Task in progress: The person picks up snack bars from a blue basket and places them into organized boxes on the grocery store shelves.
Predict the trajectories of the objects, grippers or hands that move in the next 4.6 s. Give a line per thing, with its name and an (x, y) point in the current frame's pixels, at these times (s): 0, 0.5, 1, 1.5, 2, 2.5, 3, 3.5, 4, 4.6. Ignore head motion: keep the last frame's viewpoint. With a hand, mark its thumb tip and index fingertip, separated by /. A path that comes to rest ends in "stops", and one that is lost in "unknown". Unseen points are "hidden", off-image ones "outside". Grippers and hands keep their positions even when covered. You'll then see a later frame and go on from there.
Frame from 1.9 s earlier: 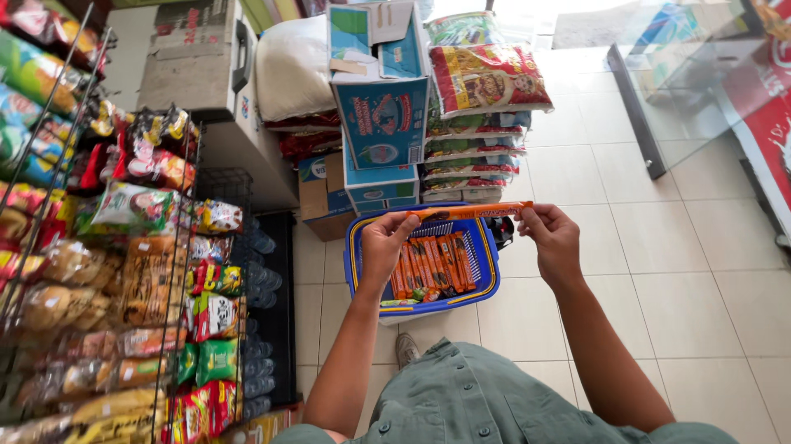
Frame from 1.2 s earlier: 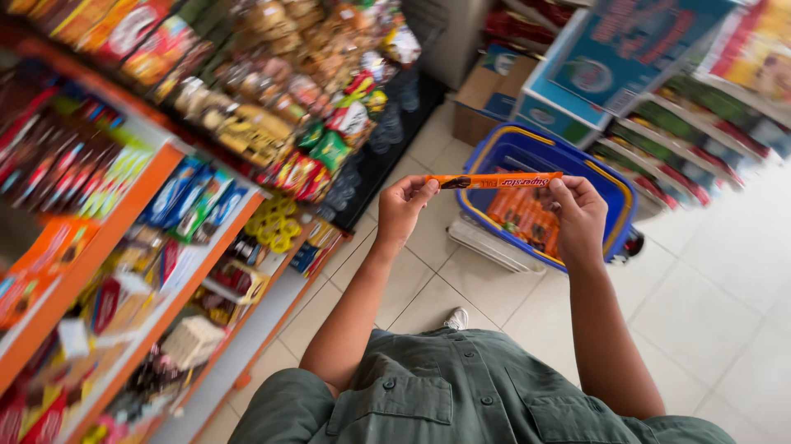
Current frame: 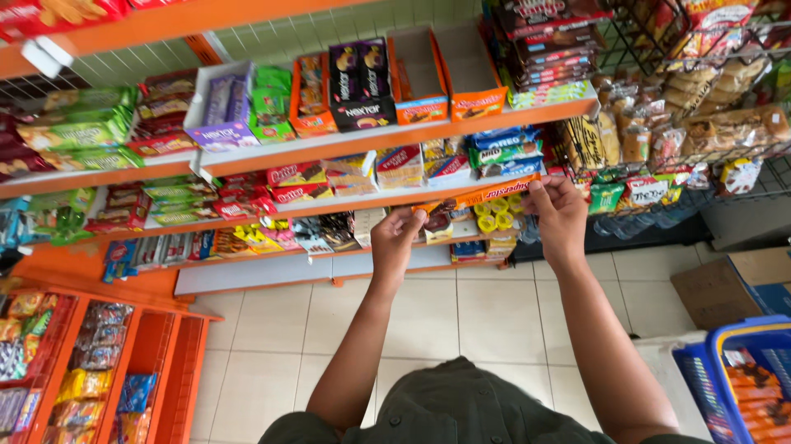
orange Superstar snack bar: (480, 196) (457, 127) (414, 57) (406, 52) (401, 71) hidden hidden hidden hidden hidden
left hand: (423, 212)/(421, 209) (415, 172)/(418, 175) (425, 101)/(419, 101) (417, 76)/(408, 75) (410, 109)/(405, 105) (408, 110)/(405, 108) (411, 114)/(407, 110) (415, 131)/(414, 119) (406, 255)/(404, 254) outside/(394, 436)
right hand: (536, 183)/(538, 182) (477, 116)/(500, 96) (417, 60)/(425, 48) (409, 50)/(415, 45) (408, 79)/(421, 79) (399, 82)/(405, 83) (408, 84)/(412, 87) (410, 67)/(406, 64) (448, 263)/(447, 261) (557, 430)/(561, 436)

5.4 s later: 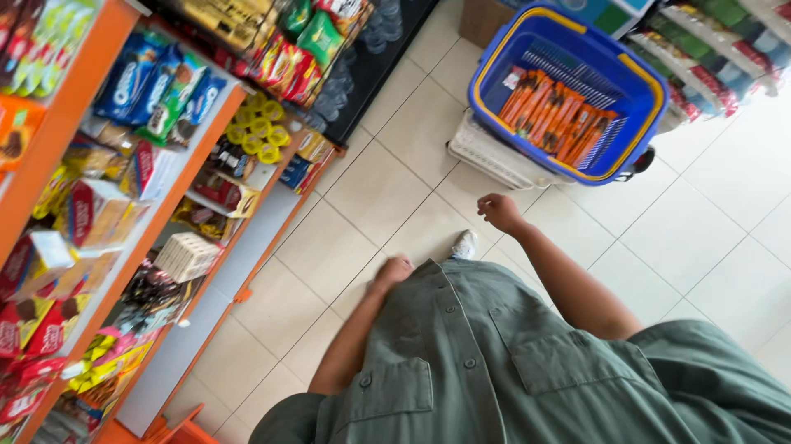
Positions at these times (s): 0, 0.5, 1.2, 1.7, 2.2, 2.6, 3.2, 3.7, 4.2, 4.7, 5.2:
orange Superstar snack bar: hidden hidden (591, 142) (591, 142) (591, 142) (584, 126) (601, 110) (667, 41) outside outside outside
left hand: (406, 253)/(412, 254) (445, 215)/(440, 214) (564, 144)/(571, 148) (556, 154)/(561, 154) (571, 159)/(565, 157) (600, 127)/(584, 124) (597, 83)/(590, 81) (641, 12)/(632, 3) outside outside outside
right hand: (479, 202)/(475, 201) (533, 195)/(527, 193) (576, 164)/(572, 160) (565, 172)/(568, 178) (565, 165)/(577, 174) (579, 151)/(587, 161) (614, 131)/(627, 122) (703, 53)/(736, 49) outside outside outside

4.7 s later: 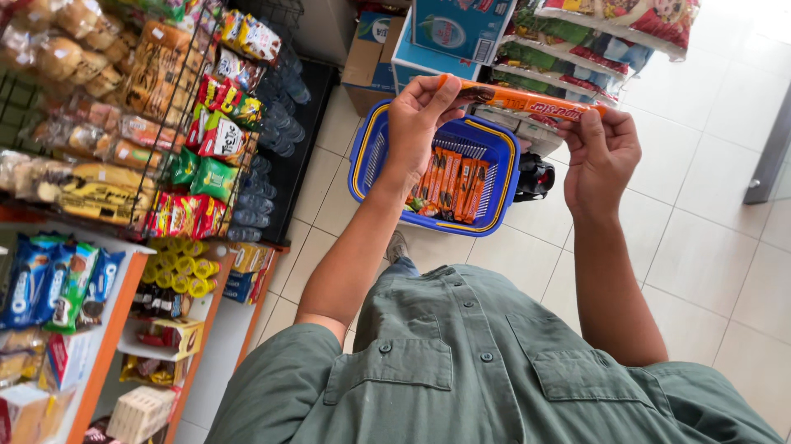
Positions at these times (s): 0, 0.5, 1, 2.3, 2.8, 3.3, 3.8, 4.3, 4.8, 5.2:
orange Superstar snack bar: (519, 102) (499, 134) (415, 174) outside outside outside outside outside outside hidden
left hand: (454, 85)/(451, 83) (428, 139)/(420, 143) (343, 202)/(336, 199) outside outside outside outside outside outside outside
right hand: (590, 113)/(593, 116) (575, 131)/(579, 136) (487, 153)/(498, 161) outside/(103, 439) outside outside outside outside outside outside

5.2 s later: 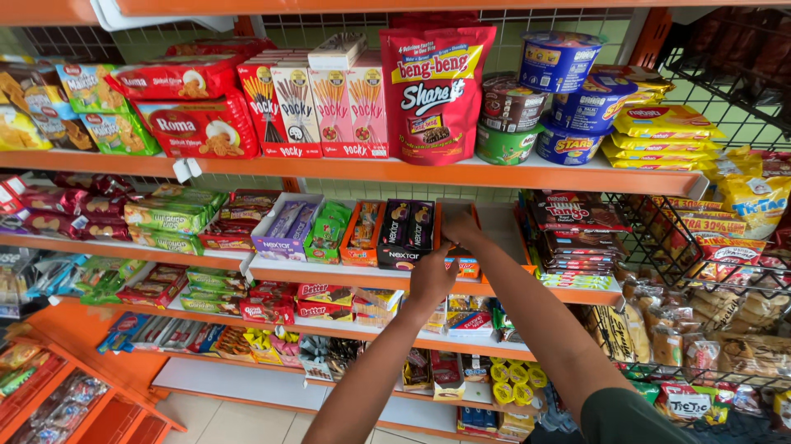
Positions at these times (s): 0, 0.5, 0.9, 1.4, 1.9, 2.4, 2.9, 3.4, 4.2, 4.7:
left hand: (461, 263)/(455, 246) (461, 276)/(457, 268) (465, 281)/(461, 277) (466, 277)/(466, 274) (458, 288)/(462, 278) (467, 403)/(466, 413) outside outside outside outside
right hand: (444, 221)/(448, 235) (445, 230)/(447, 238) (455, 238)/(459, 243) (457, 240)/(462, 245) (454, 254)/(453, 244) (459, 382)/(461, 375) outside outside outside outside

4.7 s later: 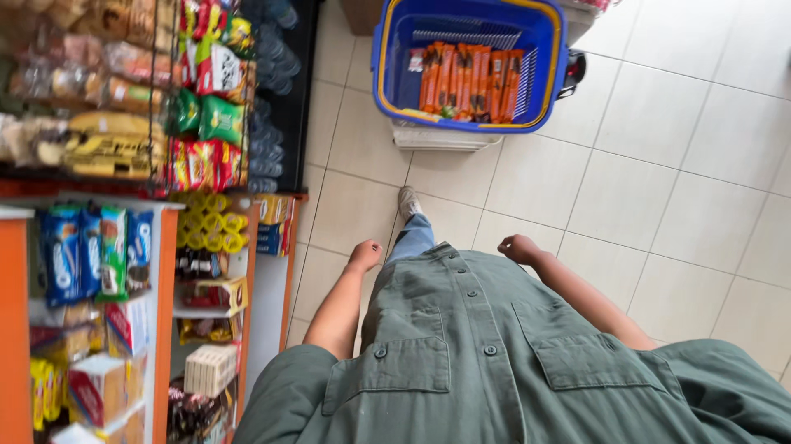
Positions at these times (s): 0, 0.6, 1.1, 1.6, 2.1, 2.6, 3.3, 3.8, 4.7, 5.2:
orange Superstar snack bar: (512, 86) (512, 86) (512, 86) (512, 86) (516, 85) (510, 68) outside outside outside outside
left hand: (387, 240)/(385, 241) (449, 160)/(452, 153) (503, 94)/(500, 93) (510, 104)/(507, 101) (511, 105)/(506, 102) (505, 86)/(497, 85) (532, 7)/(526, 0) outside outside outside
right hand: (497, 243)/(498, 243) (561, 142)/(555, 148) (514, 104)/(518, 98) (496, 132)/(508, 131) (494, 126)/(505, 126) (517, 85)/(523, 86) outside outside outside outside

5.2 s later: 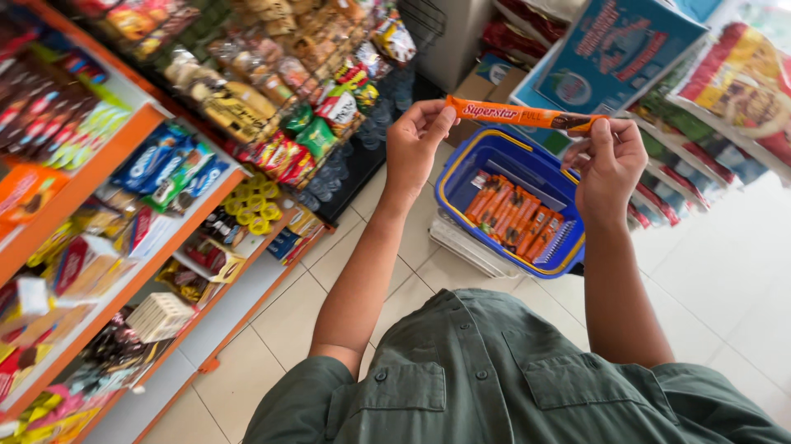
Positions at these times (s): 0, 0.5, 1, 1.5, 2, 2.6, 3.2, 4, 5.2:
orange Superstar snack bar: (525, 117) (396, 181) (263, 248) (163, 271) (92, 285) outside outside outside hidden
left hand: (453, 109)/(451, 105) (319, 196)/(321, 189) (193, 294)/(196, 285) (112, 333)/(116, 329) (72, 352)/(76, 352) outside outside outside (5, 226)/outside
right hand: (604, 120)/(601, 127) (467, 170)/(471, 172) (322, 210)/(328, 210) (214, 213)/(225, 214) (121, 223)/(133, 219) outside outside outside outside

